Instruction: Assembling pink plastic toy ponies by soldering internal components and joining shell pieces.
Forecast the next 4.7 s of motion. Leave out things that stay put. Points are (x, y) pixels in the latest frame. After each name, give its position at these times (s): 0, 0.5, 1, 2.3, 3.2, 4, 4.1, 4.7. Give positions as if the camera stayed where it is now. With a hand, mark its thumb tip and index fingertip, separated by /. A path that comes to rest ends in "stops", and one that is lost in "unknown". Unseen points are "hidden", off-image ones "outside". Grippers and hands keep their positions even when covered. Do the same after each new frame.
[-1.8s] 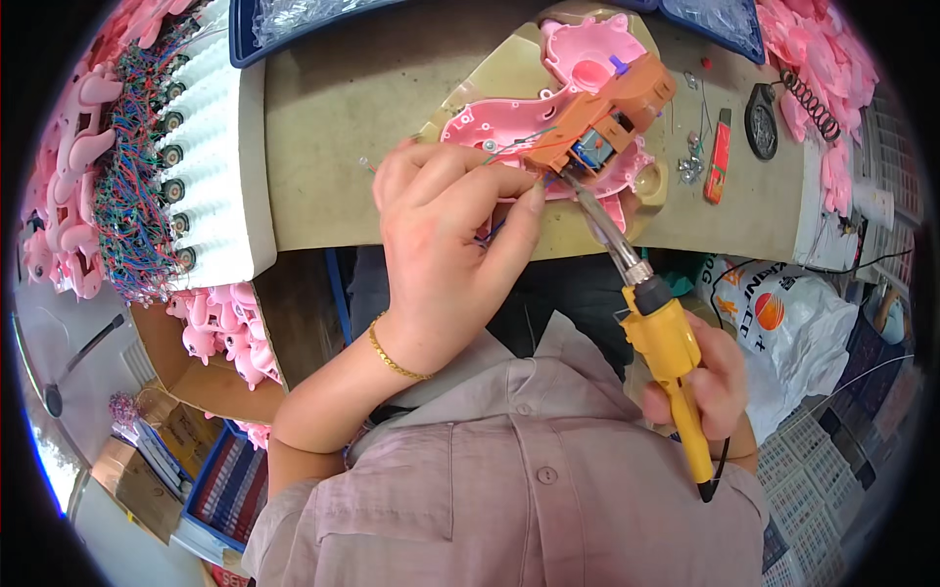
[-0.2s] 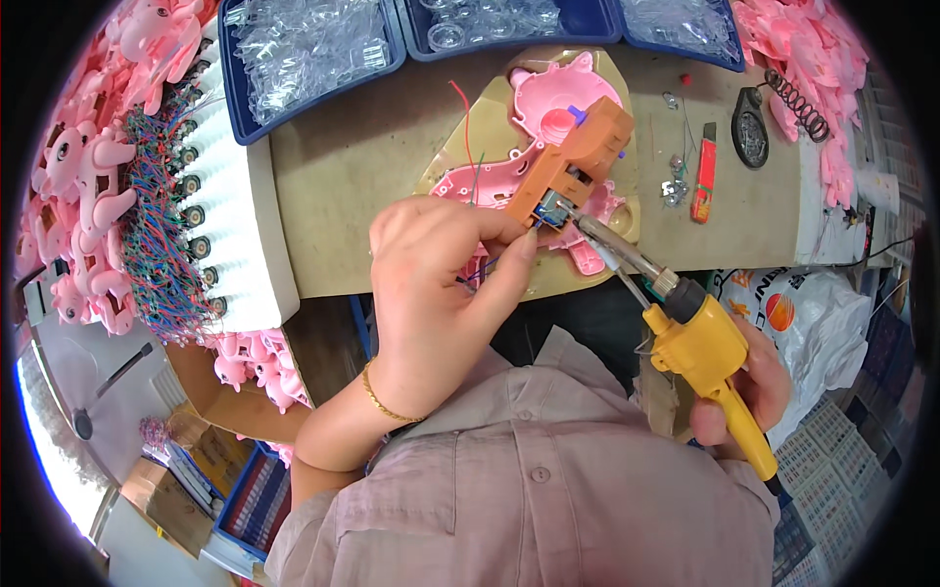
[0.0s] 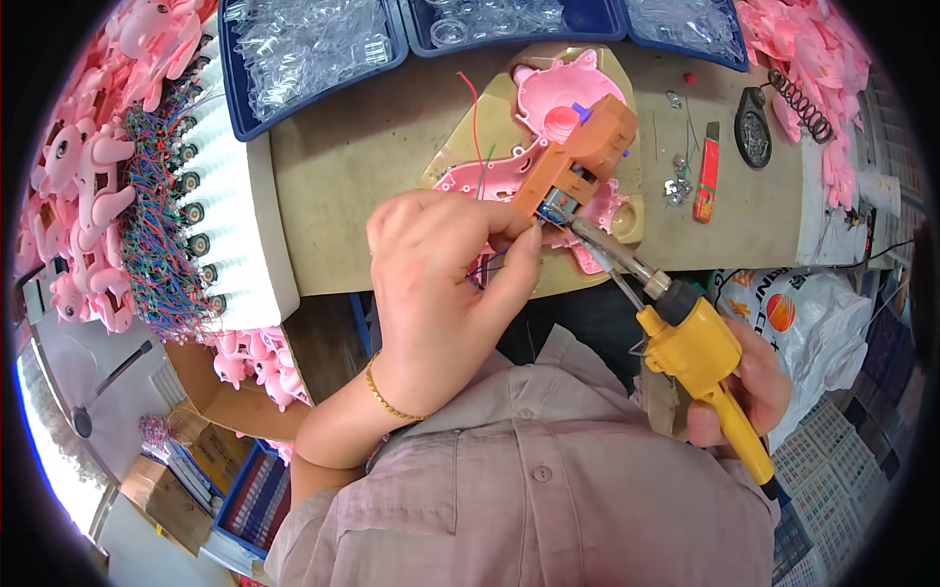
yellow soldering iron: (690, 340) (672, 350) (741, 321) (716, 351) (689, 365) (885, 323) (882, 318) (808, 283)
brown plastic gearbox: (577, 158) (577, 158) (577, 158) (577, 158) (577, 158) (588, 142) (588, 138) (520, 149)
left hand: (522, 238)/(512, 239) (523, 245)/(516, 239) (447, 234)/(454, 155) (533, 254)/(528, 250) (533, 251)/(526, 250) (572, 179)/(565, 131) (597, 193)/(597, 164) (549, 206)/(551, 188)
right hand: (678, 416)/(746, 363) (668, 405)/(720, 344) (723, 431)/(787, 342) (682, 432)/(760, 366) (655, 430)/(710, 384) (792, 325)/(809, 290) (795, 323)/(811, 289) (768, 343)/(794, 275)

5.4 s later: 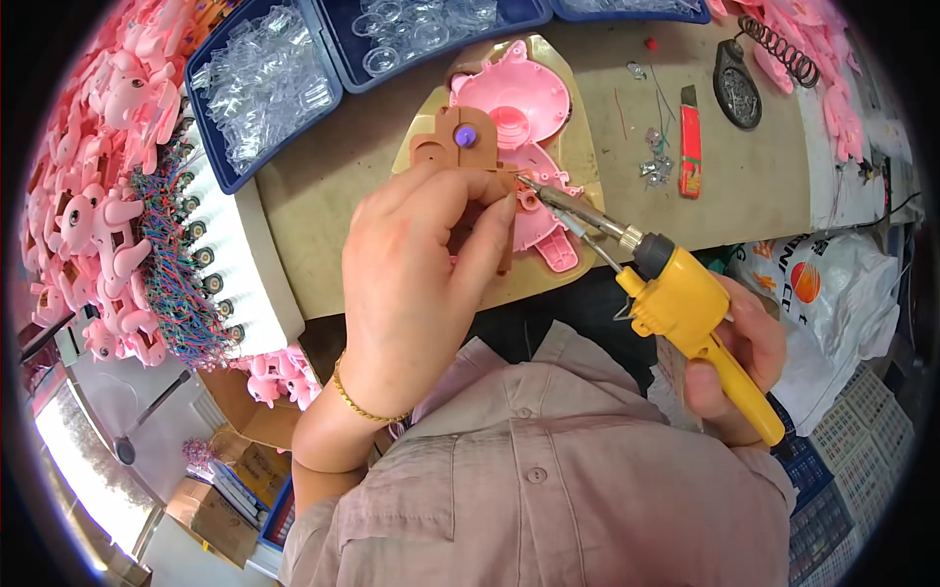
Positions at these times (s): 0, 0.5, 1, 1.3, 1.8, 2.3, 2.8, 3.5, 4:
yellow soldering iron: (680, 296) (677, 292) (676, 299) (675, 299) (711, 271) (890, 235) (833, 127) stops
brown plastic gearbox: (467, 158) (467, 160) (464, 156) (462, 155) (463, 148) (450, 179) (308, 235) (378, 232) (319, 117)
colored wire harness with circuit board and LEDs: hidden hidden hidden hidden hidden hidden hidden (413, 252) (322, 137)
left hand: (503, 209)/(491, 209) (506, 212)/(491, 205) (505, 208)/(487, 206) (504, 211)/(487, 208) (502, 205)/(488, 202) (468, 225)/(463, 219) (315, 465)/(353, 440) (400, 279)/(394, 249) (294, 184)/(301, 152)
right hand: (677, 382)/(734, 302) (673, 380)/(738, 312) (676, 388)/(732, 324) (662, 378)/(707, 306) (707, 356)/(766, 288) (890, 270)/(902, 236) (741, 201)/(734, 182) (478, 142)/(456, 123) (577, 26)/(592, 18)

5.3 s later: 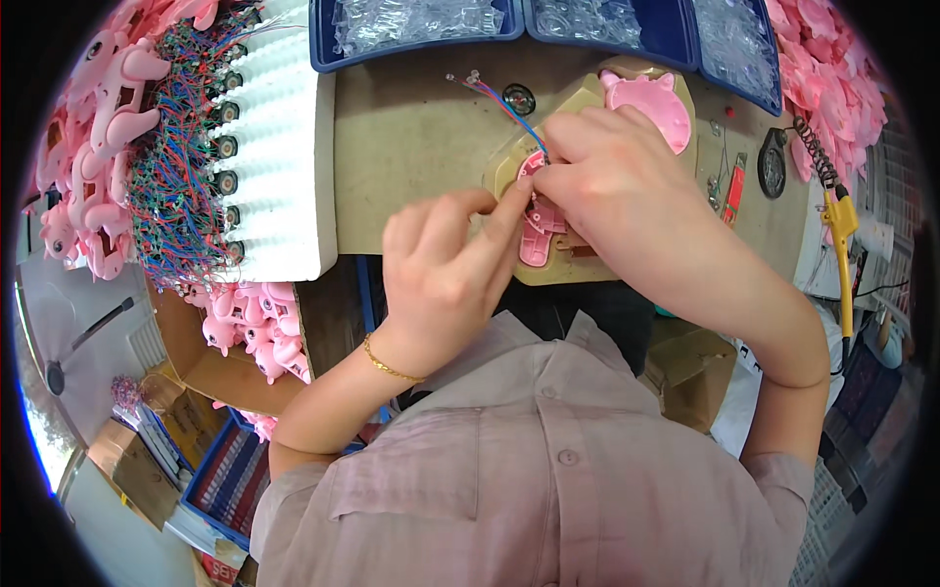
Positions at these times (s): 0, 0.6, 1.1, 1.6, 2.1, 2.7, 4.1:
brown plastic gearbox: (582, 244) (577, 235) (721, 236) (721, 236) (624, 270) (602, 282) (602, 282)
colored wire harness with circuit board and LEDs: (535, 144) (533, 144) (530, 148) (528, 152) (525, 156) (581, 175) (575, 157)
left hand: (504, 224)/(520, 192) (491, 252)/(516, 197) (482, 253)/(485, 215) (498, 244)/(522, 187) (492, 109)/(498, 119) (456, 171)/(455, 155) (559, 129)/(562, 132)
right hand: (570, 216)/(568, 198) (564, 215)/(555, 189) (494, 216)/(501, 171) (648, 169)/(642, 129) (649, 280)/(659, 269) (577, 113)/(565, 71) (613, 123)/(621, 107)

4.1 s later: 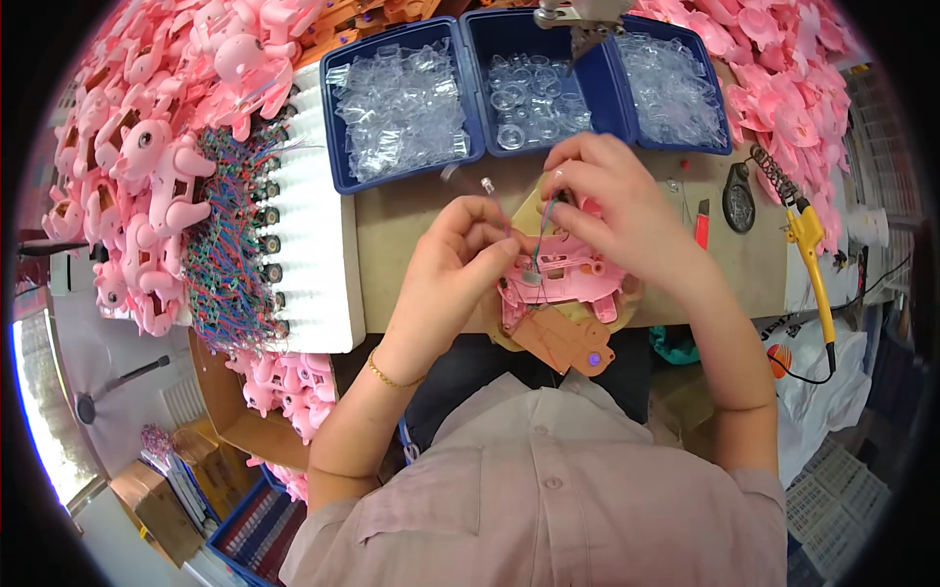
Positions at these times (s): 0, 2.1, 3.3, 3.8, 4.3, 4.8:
colored wire harness with circuit board and LEDs: (532, 247) (518, 242) (529, 233) (543, 249) (539, 238) (560, 237)
left hand: (513, 229)/(520, 229) (528, 265)/(512, 256) (530, 232)/(537, 219) (490, 221)/(478, 222) (538, 246)/(538, 230) (539, 252)/(539, 233)
right hand: (561, 212)/(566, 197) (576, 204)/(563, 177) (637, 245)/(618, 234) (560, 195)/(554, 175) (602, 279)/(591, 259) (614, 280)/(605, 267)

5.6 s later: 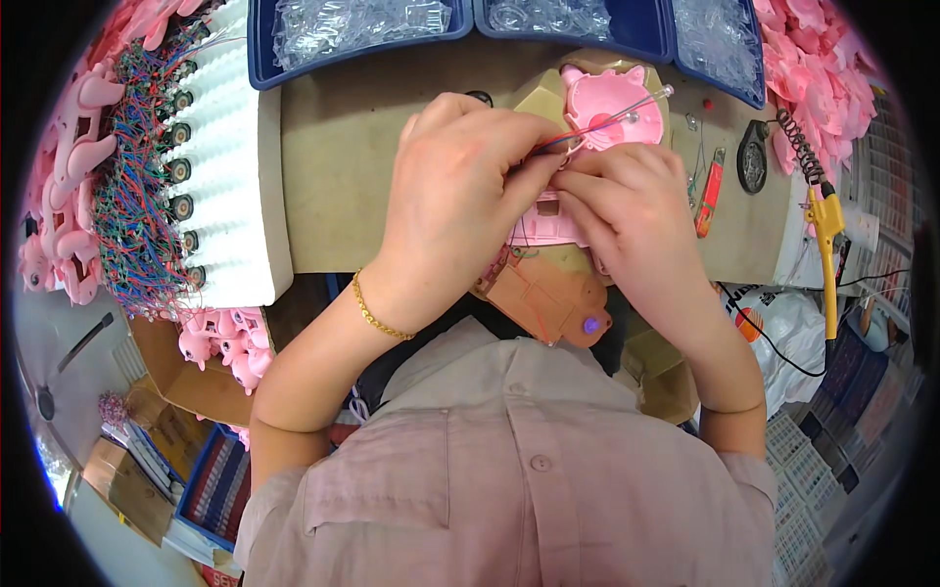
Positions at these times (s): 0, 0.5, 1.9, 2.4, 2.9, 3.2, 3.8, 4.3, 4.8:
brown plastic gearbox: (546, 296) (546, 296) (556, 210) (541, 207) (571, 202) (570, 205) (545, 218) (543, 204) (543, 204)
colored wire harness with circuit board and LEDs: (558, 144) (566, 149) (507, 131) (507, 131) (507, 131) (507, 131) (553, 179) (546, 160) (551, 167)
small round speaker: (479, 100) (479, 100) (479, 100) (479, 100) (479, 100) (479, 100) (501, 104) (656, 190) (612, 128)
left hand: (541, 160)/(542, 137) (552, 159)/(550, 141) (463, 251)/(484, 218) (451, 269)/(481, 224) (545, 240)/(574, 187) (552, 204)/(563, 164) (532, 197)/(535, 182) (532, 174)/(516, 164) (536, 182)/(541, 164)
right hand: (569, 199)/(566, 182) (568, 192)/(566, 180) (598, 238)/(559, 173) (598, 251)/(573, 170) (616, 240)/(627, 174) (625, 229)/(638, 196) (564, 138)/(553, 111) (647, 171)/(626, 158) (619, 141)/(624, 121)

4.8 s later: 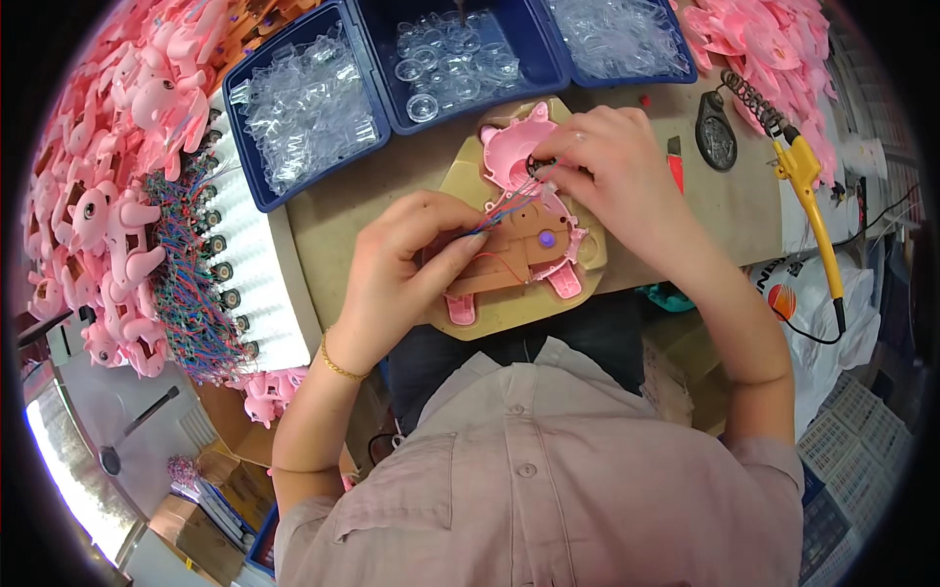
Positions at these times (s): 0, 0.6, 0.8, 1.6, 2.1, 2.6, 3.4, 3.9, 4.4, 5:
colored wire harness with circuit board and LEDs: (495, 219) (496, 207) (498, 205) (563, 262) (575, 271) (500, 253) (486, 249) (493, 248) (503, 247) (520, 241)
left hand: (473, 239)/(475, 222) (469, 223)/(473, 207) (473, 221)/(476, 210) (529, 275)/(538, 240) (533, 280)/(538, 247) (497, 284)/(505, 258) (515, 310)/(528, 285) (521, 309)/(530, 287) (520, 326)/(537, 288) (161, 63)/(122, 96)
right hand: (551, 175)/(547, 157) (541, 182)/(537, 166) (546, 268)/(540, 249) (607, 261)/(597, 254) (602, 286)/(604, 280) (609, 257)/(620, 245) (590, 233)/(578, 217) (592, 237)/(591, 223) (541, 89)/(535, 71) (513, 44)/(508, 38)

